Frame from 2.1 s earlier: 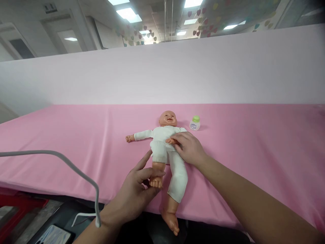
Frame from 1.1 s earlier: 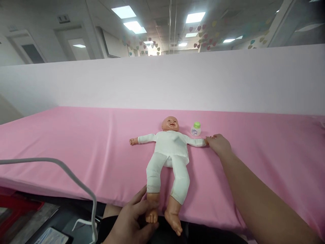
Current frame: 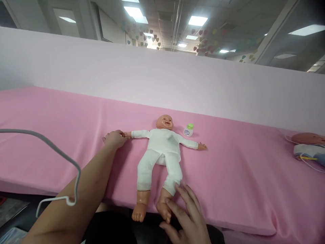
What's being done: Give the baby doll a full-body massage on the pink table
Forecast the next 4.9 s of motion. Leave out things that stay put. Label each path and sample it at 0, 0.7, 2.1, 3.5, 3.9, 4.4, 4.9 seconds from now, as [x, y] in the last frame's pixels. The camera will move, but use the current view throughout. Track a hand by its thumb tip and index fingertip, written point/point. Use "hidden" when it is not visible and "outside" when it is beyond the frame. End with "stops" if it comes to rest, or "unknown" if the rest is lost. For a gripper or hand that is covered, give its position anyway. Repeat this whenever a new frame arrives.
left hand: [130, 138]/[123, 137] [136, 126]/[134, 125] [133, 126]/[135, 127] [144, 124]/[145, 125] [139, 121]/[139, 123] [162, 140]/[165, 135] [157, 131]/[157, 126]
right hand: [165, 220]/[167, 202] [197, 188]/[199, 171] [179, 216]/[178, 195] [176, 206]/[177, 187] [172, 216]/[169, 196] [173, 160]/[173, 150] [175, 178]/[174, 168]

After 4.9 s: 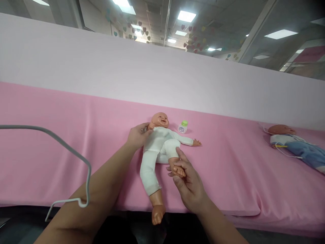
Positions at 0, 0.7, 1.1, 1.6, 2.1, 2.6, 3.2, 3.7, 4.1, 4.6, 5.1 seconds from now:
left hand: [152, 130]/[152, 125] [136, 121]/[135, 124] [158, 136]/[158, 131] [157, 134]/[156, 130] [140, 123]/[138, 125] [157, 136]/[158, 132] [145, 126]/[145, 127] unknown
right hand: [175, 176]/[173, 166] [173, 209]/[172, 189] [176, 160]/[175, 150] [174, 155]/[171, 148] [182, 204]/[177, 188] [181, 165]/[178, 156] [180, 169]/[177, 159] [180, 195]/[177, 182] [180, 172]/[176, 162] [173, 155]/[170, 149] [183, 195]/[179, 181]

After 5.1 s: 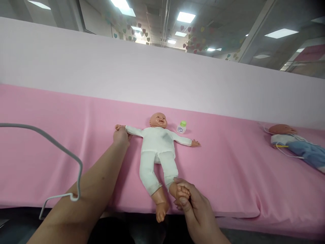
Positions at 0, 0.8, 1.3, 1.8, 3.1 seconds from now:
left hand: [124, 126]/[125, 127] [156, 138]/[157, 136] [148, 132]/[148, 128] [139, 126]/[139, 126] unknown
right hand: [180, 197]/[177, 182] [176, 156]/[174, 149] [183, 186]/[178, 172] [175, 211]/[172, 195] [168, 150]/[170, 144]

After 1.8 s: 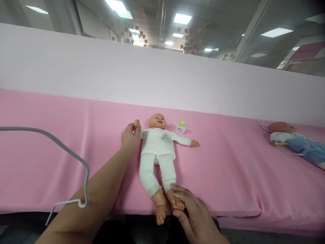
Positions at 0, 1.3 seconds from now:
right hand: [176, 212]/[173, 196] [168, 151]/[170, 145]

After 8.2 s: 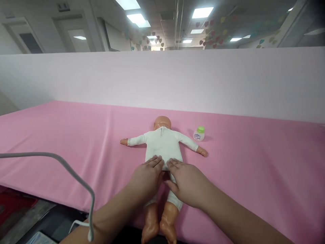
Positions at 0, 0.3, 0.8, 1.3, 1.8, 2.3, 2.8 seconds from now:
left hand: [162, 172]/[166, 162] [163, 172]/[164, 172] [162, 166]/[166, 156] [163, 154]/[166, 149] [163, 154]/[166, 153] [163, 150]/[168, 145] [162, 142]/[164, 137]
right hand: [167, 180]/[167, 162] [166, 180]/[171, 181] [165, 173]/[167, 155] [167, 162]/[170, 150] [165, 161]/[169, 149] [163, 150]/[161, 143] [165, 142]/[166, 136]

